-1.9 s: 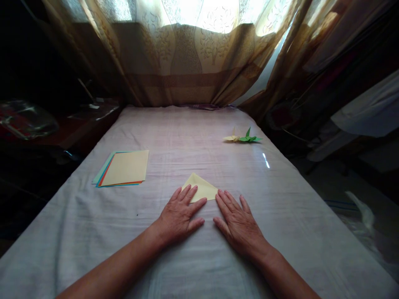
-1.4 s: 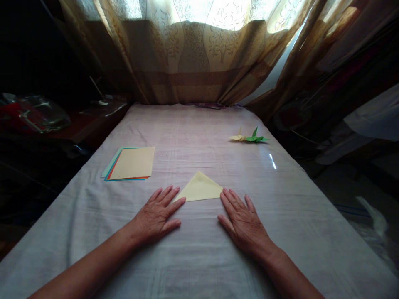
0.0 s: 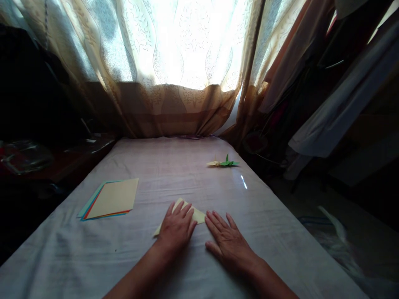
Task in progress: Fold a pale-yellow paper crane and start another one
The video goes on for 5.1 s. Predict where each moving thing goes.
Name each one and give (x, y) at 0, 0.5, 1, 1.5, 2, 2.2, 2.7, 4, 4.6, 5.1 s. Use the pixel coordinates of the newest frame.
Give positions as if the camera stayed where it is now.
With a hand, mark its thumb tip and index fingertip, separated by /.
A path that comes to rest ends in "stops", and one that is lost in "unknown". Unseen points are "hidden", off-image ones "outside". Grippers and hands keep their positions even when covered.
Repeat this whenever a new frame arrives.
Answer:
pale-yellow origami sheet: (183, 217) (184, 216) (183, 217) (185, 218) (189, 219) (186, 218) (200, 234) (202, 227) stops
left hand: (194, 221)/(195, 212) (174, 227)/(177, 210) (157, 229)/(159, 217) (169, 232)/(169, 221) (170, 236)/(174, 236) (171, 235)/(175, 241) (181, 243)/(185, 242) (190, 239)/(197, 227) (207, 265)/(207, 234) (207, 265)/(207, 235)
right hand: (207, 244)/(203, 219) (208, 243)/(204, 219) (207, 234)/(205, 215) (201, 227)/(201, 210) (200, 226)/(203, 204) (198, 232)/(193, 224) (224, 252)/(217, 252) (216, 224)/(223, 237) (215, 221)/(215, 217) (215, 222)/(215, 211)

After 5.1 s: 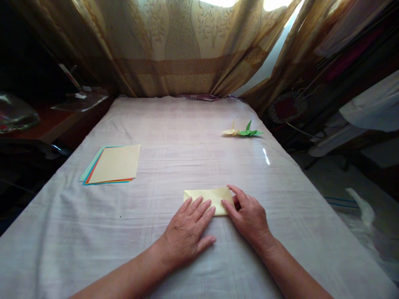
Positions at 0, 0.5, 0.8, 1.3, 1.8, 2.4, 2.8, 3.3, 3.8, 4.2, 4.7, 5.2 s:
left hand: (214, 240)/(216, 211) (213, 239)/(215, 211) (212, 238)/(216, 211) (212, 238)/(215, 211) (213, 237)/(215, 210) (213, 237)/(215, 211) (213, 236)/(219, 214) (202, 240)/(209, 218) (179, 241)/(188, 220) (180, 240)/(188, 219) (199, 224)/(194, 217) (210, 222)/(209, 198)
right hand: (227, 199)/(227, 187) (227, 197)/(230, 185) (229, 204)/(226, 195) (226, 207)/(220, 198) (219, 209)/(221, 199) (236, 212)/(225, 200) (221, 227)/(216, 205) (218, 230)/(216, 205) (220, 229)/(219, 205) (192, 240)/(192, 210) (222, 235)/(222, 208) (222, 235)/(222, 207)

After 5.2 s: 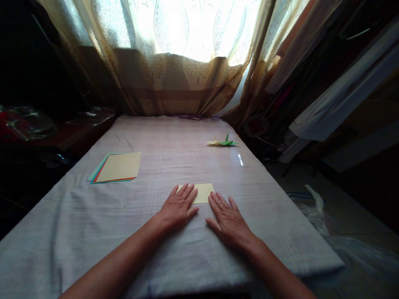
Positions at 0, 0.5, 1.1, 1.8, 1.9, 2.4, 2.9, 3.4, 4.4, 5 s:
left hand: (198, 208)/(198, 192) (180, 195)/(177, 183) (181, 193)/(180, 190) (170, 200)/(182, 201) (172, 201)/(184, 200) (176, 192)/(176, 175) (203, 219)/(204, 197) stops
right hand: (207, 219)/(208, 198) (214, 198)/(210, 192) (189, 190)/(186, 189) (215, 203)/(203, 200) (215, 204)/(204, 202) (209, 190)/(214, 199) (209, 189)/(211, 197) (210, 188)/(209, 181) (208, 192)/(208, 196) (212, 197)/(213, 196)

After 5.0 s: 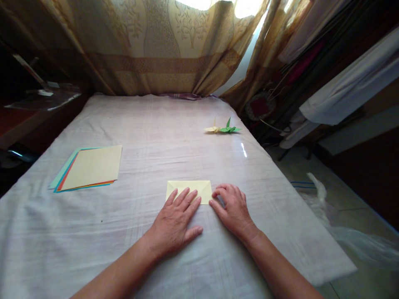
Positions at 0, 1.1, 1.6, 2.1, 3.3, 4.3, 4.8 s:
left hand: (202, 230)/(202, 201) (163, 236)/(170, 207) (190, 223)/(190, 199) (175, 201)/(170, 178) (166, 196)/(169, 181) (172, 220)/(180, 199) (177, 223)/(178, 203)
right hand: (212, 199)/(213, 198) (203, 219)/(202, 195) (194, 225)/(191, 199) (206, 194)/(206, 178) (209, 189)/(208, 192) (206, 205)/(197, 196) (199, 208)/(194, 208)

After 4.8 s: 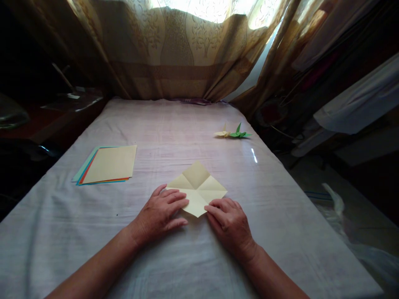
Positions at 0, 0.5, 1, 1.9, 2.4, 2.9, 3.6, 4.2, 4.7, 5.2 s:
left hand: (187, 222)/(188, 204) (185, 202)/(194, 191) (200, 227)/(207, 209) (184, 208)/(188, 204) (181, 209)/(181, 208) (174, 203)/(172, 205) (197, 242)/(200, 212) (200, 252)/(202, 214) stops
right hand: (209, 210)/(204, 209) (207, 203)/(210, 211) (211, 203)/(211, 205) (211, 210)/(208, 205) (211, 215)/(207, 215) (212, 205)/(214, 213) (211, 200)/(215, 209) (211, 200)/(215, 209) (211, 198)/(214, 206) (211, 196)/(214, 204)

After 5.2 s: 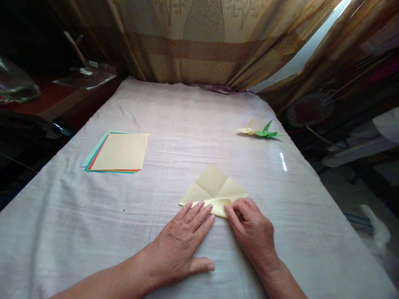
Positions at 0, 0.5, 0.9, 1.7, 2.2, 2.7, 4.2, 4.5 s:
left hand: (214, 271)/(217, 220) (213, 270)/(217, 219) (213, 268)/(216, 218) (213, 265)/(215, 217) (213, 262)/(216, 216) (213, 262)/(214, 216) (179, 242)/(182, 203) (175, 225)/(177, 201)
right hand: (230, 205)/(231, 213) (230, 203)/(232, 212) (230, 202)/(232, 212) (230, 204)/(229, 209) (232, 212)/(234, 210) (233, 223)/(230, 204) (217, 234)/(218, 207) (216, 234)/(218, 206)

